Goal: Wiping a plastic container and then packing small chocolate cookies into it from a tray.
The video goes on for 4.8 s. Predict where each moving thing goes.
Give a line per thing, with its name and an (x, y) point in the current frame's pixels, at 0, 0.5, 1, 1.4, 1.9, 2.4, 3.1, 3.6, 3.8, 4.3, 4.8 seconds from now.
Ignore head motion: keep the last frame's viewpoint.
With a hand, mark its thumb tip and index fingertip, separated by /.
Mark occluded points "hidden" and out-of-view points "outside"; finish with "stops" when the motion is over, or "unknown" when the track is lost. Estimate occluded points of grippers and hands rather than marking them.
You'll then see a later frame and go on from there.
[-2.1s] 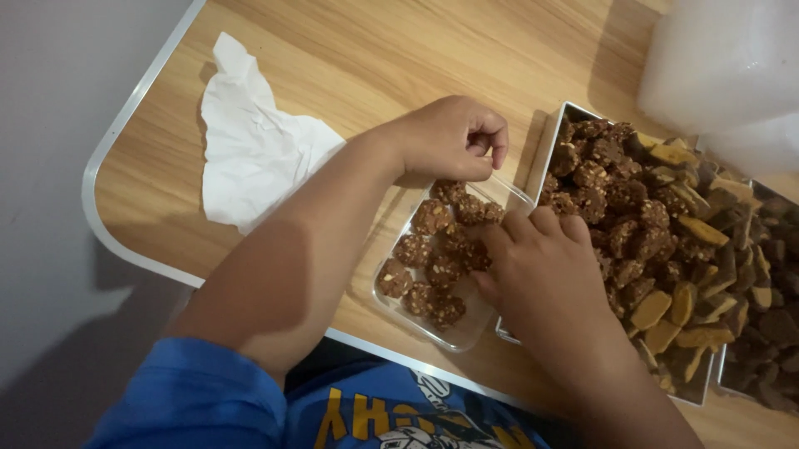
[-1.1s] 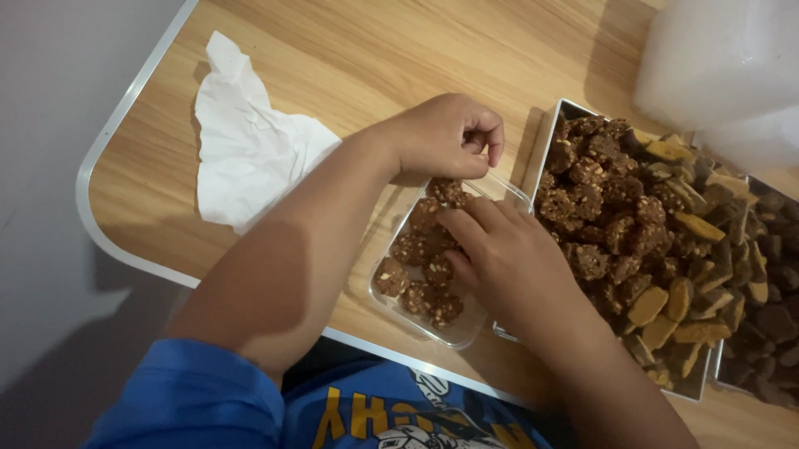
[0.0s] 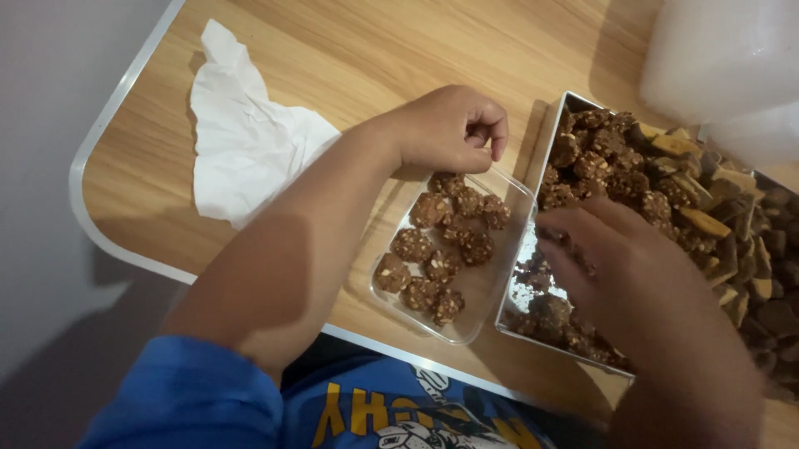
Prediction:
nutty chocolate cookie: (457, 231) (457, 231) (457, 231) (457, 231) (457, 231) (457, 231) (453, 228) (441, 228) (436, 236) (452, 236) (453, 234)
right hand: (543, 256)/(533, 221) (574, 282)/(564, 260) (559, 323)/(553, 302) (562, 322)/(553, 292) (507, 300)/(489, 274) (478, 294)/(470, 293) (490, 291)/(455, 243) (479, 258)/(446, 226) (480, 251)/(443, 232) (471, 255)/(455, 237) (445, 286)/(449, 274)

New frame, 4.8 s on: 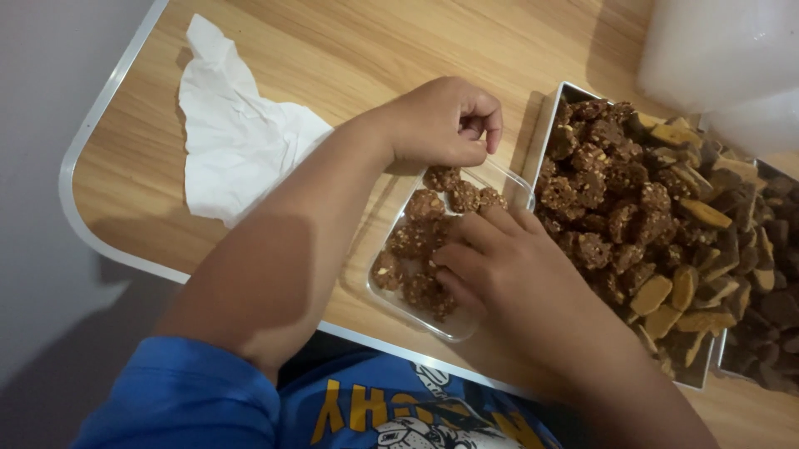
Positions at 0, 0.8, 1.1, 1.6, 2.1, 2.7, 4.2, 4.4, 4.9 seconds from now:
nutty chocolate cookie: (442, 302) (445, 302) (447, 304) (466, 267) stops
nutty chocolate cookie: hidden hidden hidden hidden (555, 318) (510, 307) (441, 300) stops
right hand: (442, 283)/(445, 270) (452, 307)/(448, 301) (450, 311)/(455, 311) (554, 287)/(551, 267) (542, 330)/(551, 314) (521, 316)/(497, 291) (448, 325)/(447, 296) (447, 317)/(455, 300) (484, 316)/(474, 311)

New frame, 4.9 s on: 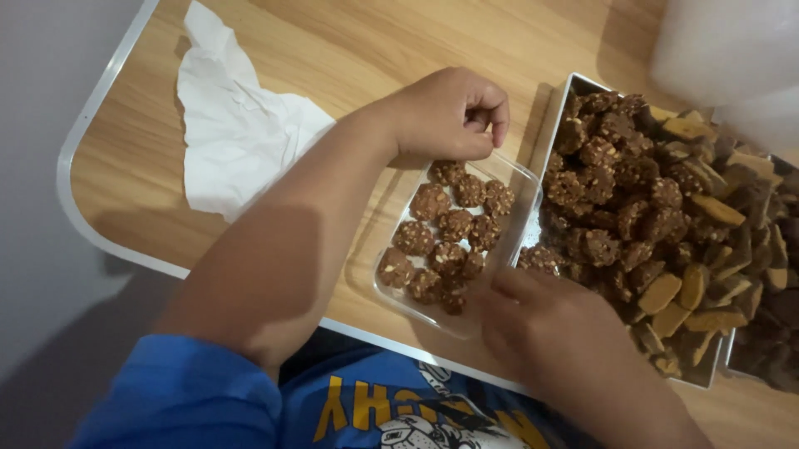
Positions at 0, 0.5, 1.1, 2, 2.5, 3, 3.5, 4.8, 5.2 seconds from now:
large nutty chocolate cookie: (539, 262) hidden hidden hidden hidden hidden hidden (541, 264) (402, 267)
right hand: (491, 314)/(481, 309) (473, 286)/(470, 266) (484, 276)/(481, 282) (478, 276)/(477, 278) (483, 271)/(485, 283) (470, 272)/(480, 278) (469, 272)/(467, 265) (542, 293)/(537, 252) (406, 302)/(414, 279)

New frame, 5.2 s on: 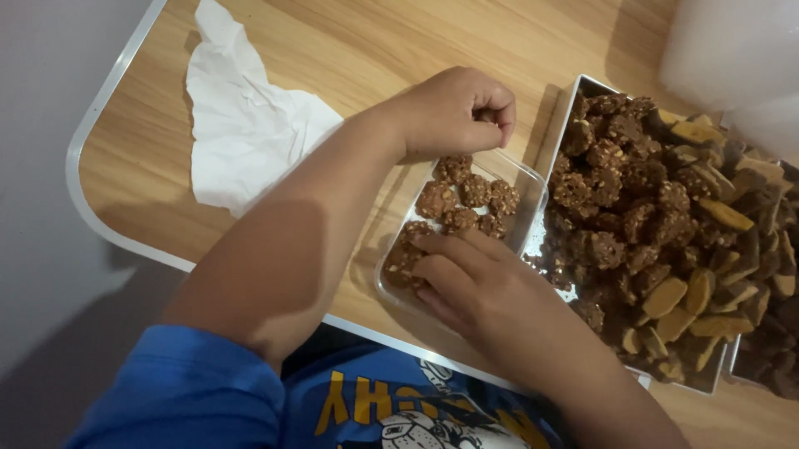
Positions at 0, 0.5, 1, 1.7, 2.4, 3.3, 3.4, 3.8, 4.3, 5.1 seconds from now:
nutty chocolate cookie: hidden hidden hidden hidden (554, 274) (552, 279) (560, 263) (500, 204) (489, 215) (486, 214)
right hand: (410, 299)/(418, 276) (459, 330)/(443, 267) (581, 298)/(578, 274) (584, 291)/(581, 265) (558, 289)/(564, 277) (556, 296)/(553, 283) (562, 284)/(555, 264) (515, 201)/(514, 193) (501, 226)/(498, 213) (500, 227)/(498, 209)

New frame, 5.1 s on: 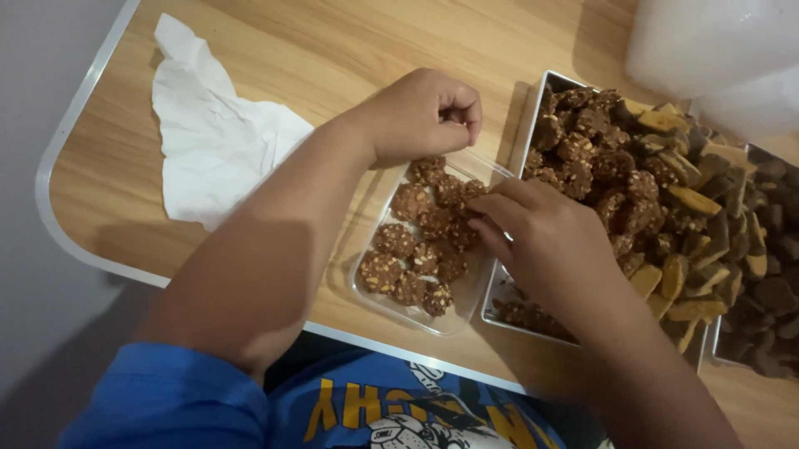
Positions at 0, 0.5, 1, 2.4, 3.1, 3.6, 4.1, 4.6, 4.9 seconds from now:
nutty chocolate cookie: (466, 212) (458, 187) (456, 186) stops
nutty chocolate cookie: hidden hidden hidden (503, 210) (482, 187) stops
nutty chocolate cookie: hidden hidden hidden hidden hidden hidden (544, 310) (453, 250) (400, 237)
right hand: (477, 225)/(475, 207) (473, 188)/(478, 185) (474, 175)/(472, 176) (501, 229)/(503, 211) (497, 192)/(494, 187) (571, 270)/(559, 251) (556, 325)/(532, 294) (468, 263)/(466, 241) (426, 234)/(415, 231)

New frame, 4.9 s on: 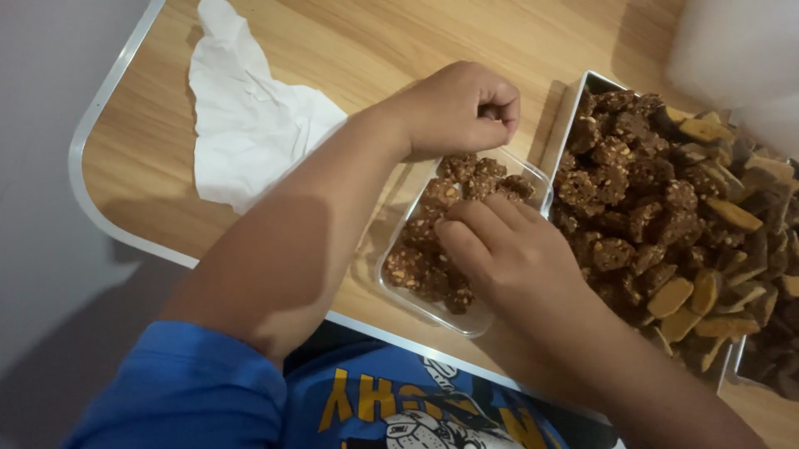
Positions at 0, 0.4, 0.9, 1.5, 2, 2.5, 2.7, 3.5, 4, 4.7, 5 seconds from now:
nutty chocolate cookie: hidden hidden hidden (573, 198) (443, 198) (439, 198) (440, 198) (437, 223) (420, 257) hidden hidden
right hand: (456, 230)/(447, 227) (431, 276)/(428, 242) (553, 208)/(551, 182) (585, 208)/(585, 190) (458, 209)/(457, 198) (453, 213)/(446, 214) (457, 219)/(449, 217) (463, 234)/(436, 226) (414, 277)/(418, 270) (556, 266)/(586, 274) (606, 296)/(584, 270)

